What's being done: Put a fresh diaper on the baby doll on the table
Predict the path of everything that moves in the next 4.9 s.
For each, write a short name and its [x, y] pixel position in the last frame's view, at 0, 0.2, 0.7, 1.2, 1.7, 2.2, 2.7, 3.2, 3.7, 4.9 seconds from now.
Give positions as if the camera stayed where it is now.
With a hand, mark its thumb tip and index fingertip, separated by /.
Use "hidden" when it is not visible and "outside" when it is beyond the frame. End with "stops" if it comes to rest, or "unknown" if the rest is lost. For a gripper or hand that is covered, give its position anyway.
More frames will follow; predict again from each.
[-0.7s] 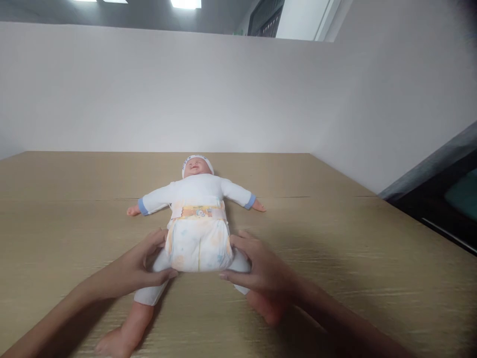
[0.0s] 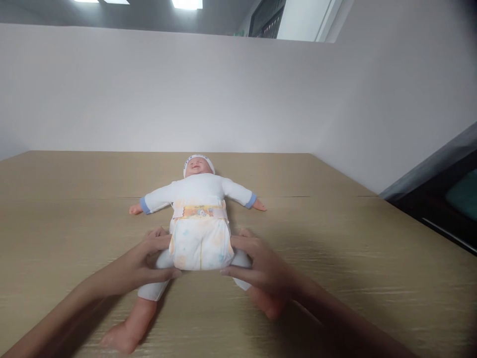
left hand: [180, 270]/[186, 252] [180, 266]/[181, 259] [182, 267]/[183, 258] [181, 269]/[185, 254] [179, 270]/[186, 260] [180, 275]/[184, 260] [180, 270]/[188, 253] [179, 271]/[185, 255] [179, 271]/[182, 259] [180, 274]/[181, 260]

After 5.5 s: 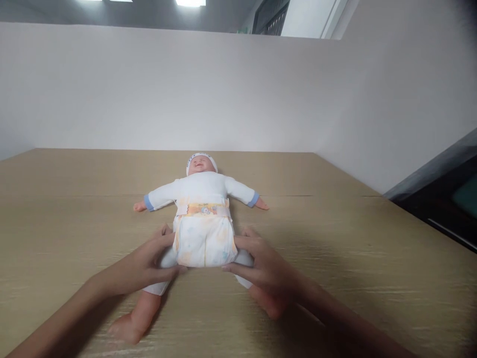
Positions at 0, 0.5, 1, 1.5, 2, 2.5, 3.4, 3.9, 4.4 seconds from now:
left hand: [183, 268]/[186, 253] [184, 267]/[185, 256] [185, 268]/[185, 255] [184, 270]/[186, 254] [185, 268]/[187, 252] [185, 264]/[191, 243] [185, 264]/[193, 243] [185, 263]/[194, 239] [186, 256]/[192, 228]
right hand: [224, 267]/[233, 266] [224, 266]/[233, 267] [224, 264]/[233, 266] [224, 264]/[233, 266] [222, 270]/[230, 264] [222, 268]/[228, 263] [221, 263]/[227, 264] [224, 263]/[225, 262] [225, 257]/[224, 243]

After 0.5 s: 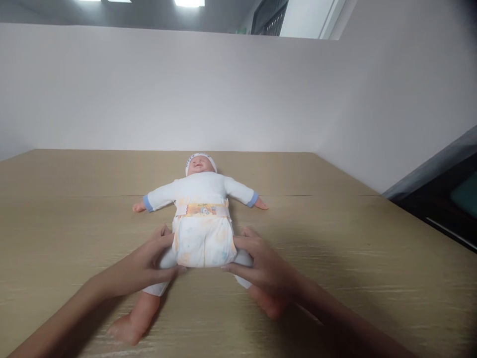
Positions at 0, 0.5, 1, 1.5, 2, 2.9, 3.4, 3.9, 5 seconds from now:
left hand: [183, 268]/[184, 256] [184, 269]/[184, 255] [183, 270]/[185, 254] [184, 268]/[187, 252] [184, 264]/[190, 244] [184, 264]/[193, 243] [184, 264]/[193, 239] [185, 257]/[191, 229] [170, 200]/[167, 186]
right hand: [223, 266]/[233, 267] [224, 264]/[232, 266] [224, 265]/[232, 266] [222, 270]/[229, 265] [221, 268]/[228, 263] [220, 263]/[226, 265] [223, 263]/[224, 263] [224, 257]/[224, 243] [239, 196]/[239, 180]

